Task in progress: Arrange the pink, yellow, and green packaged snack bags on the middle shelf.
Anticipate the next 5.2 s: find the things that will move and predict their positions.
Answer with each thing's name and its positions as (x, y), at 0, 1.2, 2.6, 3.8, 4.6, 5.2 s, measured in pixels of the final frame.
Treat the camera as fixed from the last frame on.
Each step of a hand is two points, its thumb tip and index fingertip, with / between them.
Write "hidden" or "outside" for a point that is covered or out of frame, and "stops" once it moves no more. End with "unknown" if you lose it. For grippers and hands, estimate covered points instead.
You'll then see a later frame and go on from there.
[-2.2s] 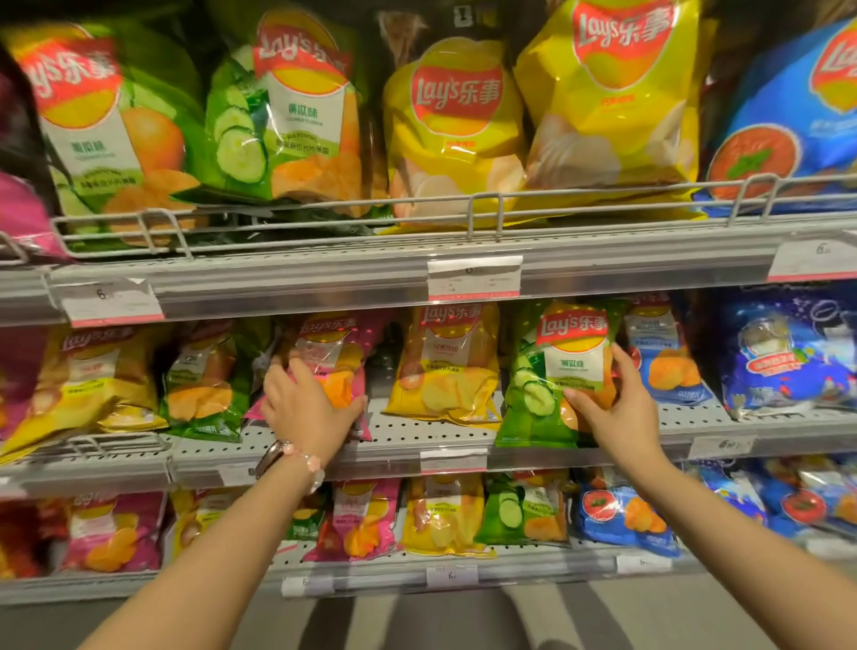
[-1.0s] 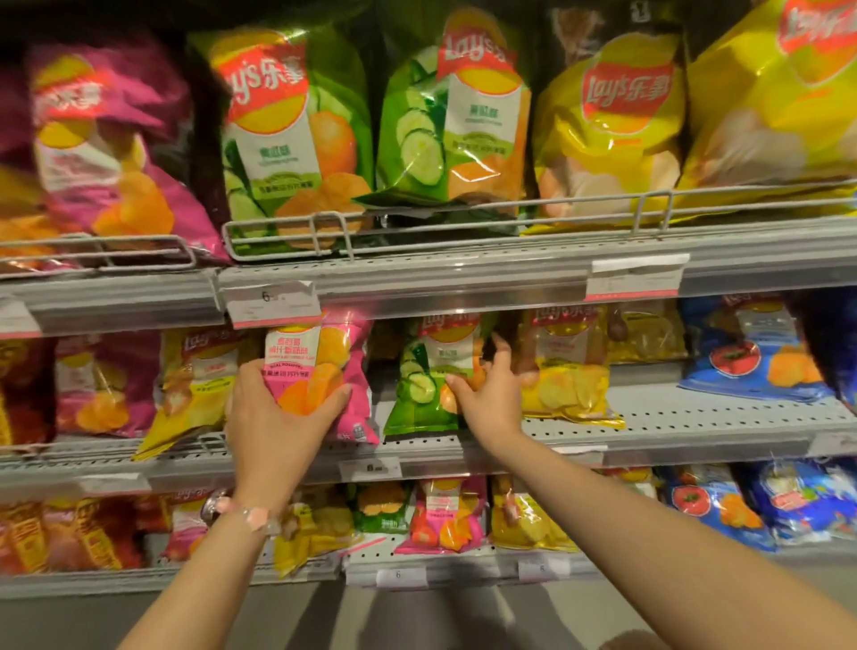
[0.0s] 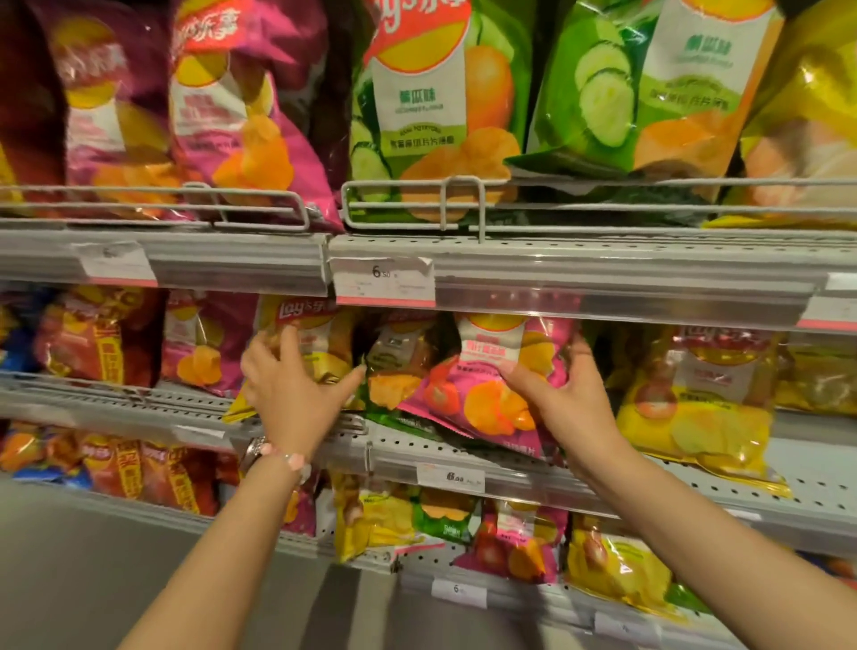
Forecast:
pink Lay's bag: (495, 379) (321, 349) (298, 345) stops
yellow Lay's bag: (305, 348) (212, 358) (644, 415) (814, 413) (828, 413) (804, 391)
left hand: (365, 364)/(297, 336) (241, 398)/(142, 354) (604, 586)/(564, 404) (703, 525)/(650, 409) (699, 512)/(660, 405) (697, 511)/(668, 403)
right hand: (497, 368)/(534, 330) (306, 338)/(358, 318) (668, 390)/(658, 365) outside outside (824, 471)/outside

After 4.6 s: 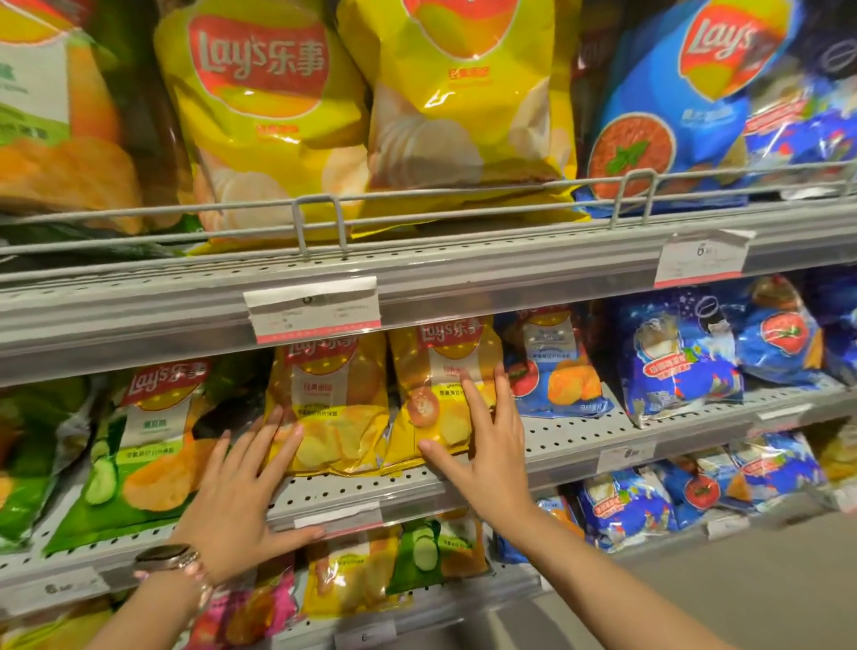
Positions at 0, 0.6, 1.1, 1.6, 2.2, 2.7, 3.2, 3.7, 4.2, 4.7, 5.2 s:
green cucumber Lay's bag: (439, 550) (439, 550) (439, 550) (439, 550) (441, 535) (398, 558) (359, 552) (254, 554) (230, 570) (243, 566) (243, 566)
pink Lay's bag: (248, 606) (248, 606) (248, 606) (248, 606) (248, 606) (256, 566) (230, 572) (64, 633) (88, 635) (125, 614) (130, 608)
yellow Lay's bag: (56, 627) (56, 627) (56, 627) (56, 627) (56, 627) (56, 627) (56, 627) (56, 627) (56, 627) (34, 629) (51, 614)
left hand: (328, 520)/(304, 421) (326, 520)/(302, 419) (329, 530)/(300, 447) (345, 621)/(336, 563) (340, 610)/(342, 548) (282, 611)/(215, 557) (238, 613)/(193, 568) outside outside/(33, 620) outside outside
right hand: (422, 438)/(460, 367) (416, 445)/(453, 380) (428, 453)/(465, 383) (437, 555)/(445, 517) (436, 555)/(471, 497) (381, 589)/(431, 513) (329, 594)/(377, 530) (227, 592)/(276, 533) (108, 635)/(181, 558) (131, 607)/(153, 575) (137, 600)/(159, 568)

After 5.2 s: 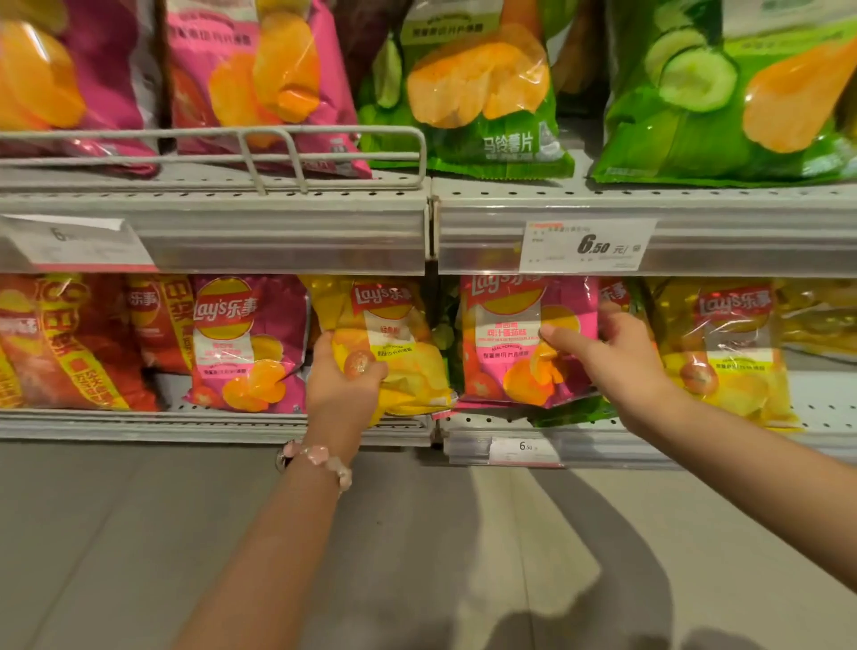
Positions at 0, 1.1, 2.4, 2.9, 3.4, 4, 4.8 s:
pink Lay's bag: (526, 339) (445, 340) (436, 351) (436, 351) (436, 351) (436, 351) hidden
yellow Lay's bag: (382, 344) (347, 352) (791, 362) outside outside outside (843, 361)
left hand: (382, 358)/(330, 327) (326, 355)/(304, 300) outside/(777, 311) outside outside outside outside/(801, 340)
right hand: (541, 330)/(553, 306) (417, 341)/(436, 353) outside outside outside outside outside

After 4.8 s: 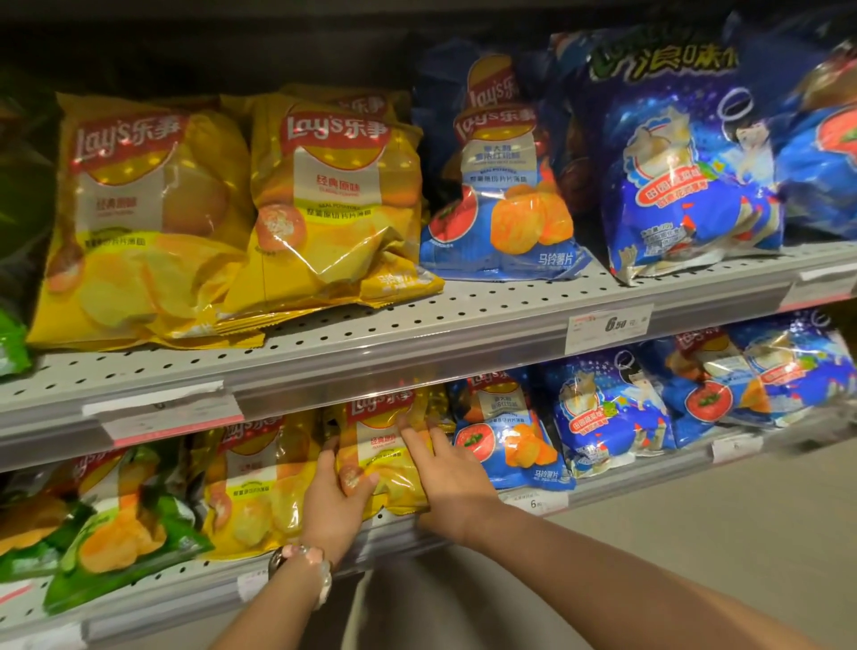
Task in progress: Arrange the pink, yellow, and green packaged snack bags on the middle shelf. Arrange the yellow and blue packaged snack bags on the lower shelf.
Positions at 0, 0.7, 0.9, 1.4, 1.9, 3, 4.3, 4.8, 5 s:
yellow Lay's bag: (386, 449) (390, 448) (388, 447) (416, 440) (449, 441) stops
dark blue angel snack bag: (609, 409) (609, 409) (609, 409) (609, 409) (620, 406) (611, 405) (685, 389) (727, 376) (714, 382)
blue Lay's bag: (707, 379) (707, 379) (707, 379) (707, 379) (730, 369) (720, 383) hidden (828, 346) (828, 346)
left hand: (377, 477)/(343, 439) (381, 502)/(364, 430) (382, 503)/(362, 426) (462, 452)/(408, 412) (632, 415)/(579, 382) (627, 417)/(578, 390) (694, 396)/(647, 363) (758, 350)/(765, 297) (671, 332)/(761, 234)
right hand: (420, 514)/(399, 421) (441, 470)/(416, 415) (436, 474)/(414, 417) (501, 431)/(493, 372) (680, 370)/(694, 369) (714, 379)/(718, 348) (671, 370)/(663, 358) (716, 350)/(714, 334) (715, 368)/(712, 341)

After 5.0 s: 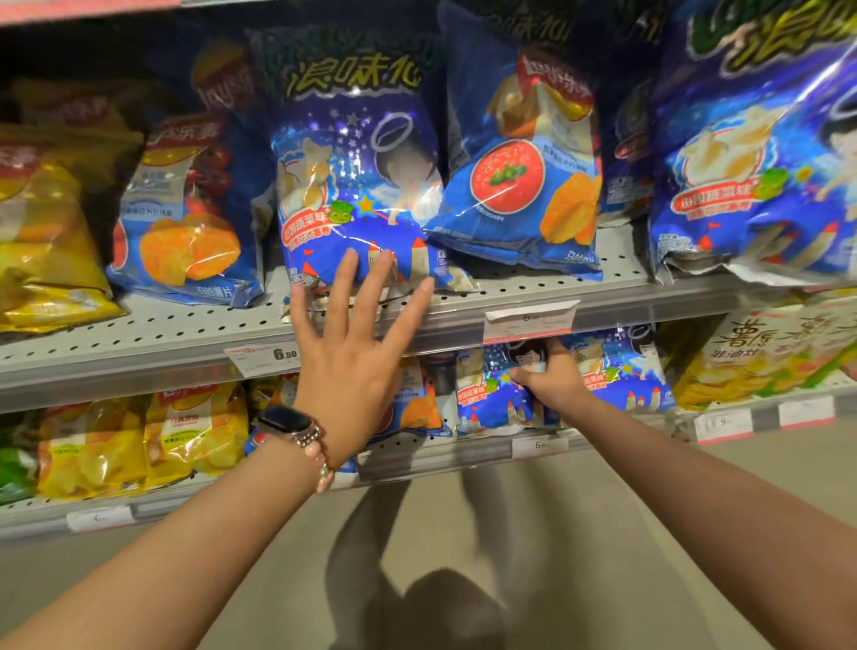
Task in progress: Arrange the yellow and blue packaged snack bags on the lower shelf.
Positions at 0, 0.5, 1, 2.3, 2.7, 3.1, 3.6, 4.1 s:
dark blue angel snack bag: (359, 168) (359, 168) (359, 168) (306, 175) (157, 200) (155, 199) (338, 169) (564, 152)
blue Lay's bag: (522, 154) (522, 154) (522, 154) (507, 168) (401, 183) (361, 206) (375, 196) (395, 183)
left hand: (374, 357)/(418, 277) (346, 345)/(405, 284) (410, 348)/(412, 275) (329, 245)/(248, 116) (188, 302)/(77, 137) (187, 314)/(62, 137) (357, 268)/(254, 92) (460, 314)/(404, 138)
right hand: (511, 374)/(526, 344) (507, 379)/(533, 344) (518, 364)/(507, 350) (517, 251)/(563, 139) (421, 239)/(439, 119) (374, 280)/(382, 167) (385, 162)/(420, 114) (640, 128)/(632, 107)

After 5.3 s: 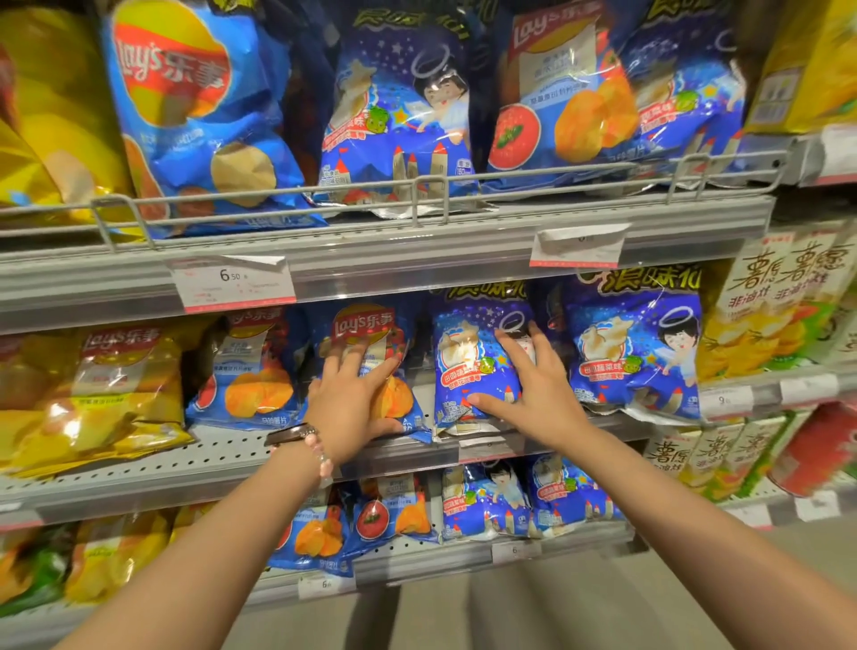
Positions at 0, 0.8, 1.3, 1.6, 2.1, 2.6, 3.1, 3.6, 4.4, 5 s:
blue Lay's bag: (368, 365) (355, 380) stops
dark blue angel snack bag: (398, 114) (398, 114) (398, 114) (398, 114) (398, 114) (411, 121) (410, 69) (425, 68) (339, 52) (407, 57)
blue Lay's bag: (562, 100) (562, 100) (562, 100) (562, 100) (562, 100) (543, 125) (533, 126) (534, 127) (445, 137) hidden
left hand: (405, 418)/(396, 344) (414, 269)/(398, 190) (434, 255)/(402, 115) (435, 252)/(402, 115) (450, 166)/(378, 68) (444, 164)/(348, 56) (447, 99)/outside (438, 48)/outside (342, 76)/outside (457, 50)/outside
right hand: (469, 395)/(497, 327) (524, 244)/(513, 220) (473, 142)/(505, 66) (506, 150)/(500, 113) (511, 153)/(504, 120) (561, 134)/(637, 42) (559, 130)/(602, 74) (552, 135)/(602, 83) (406, 135)/(441, 129) (407, 44)/(468, 21)

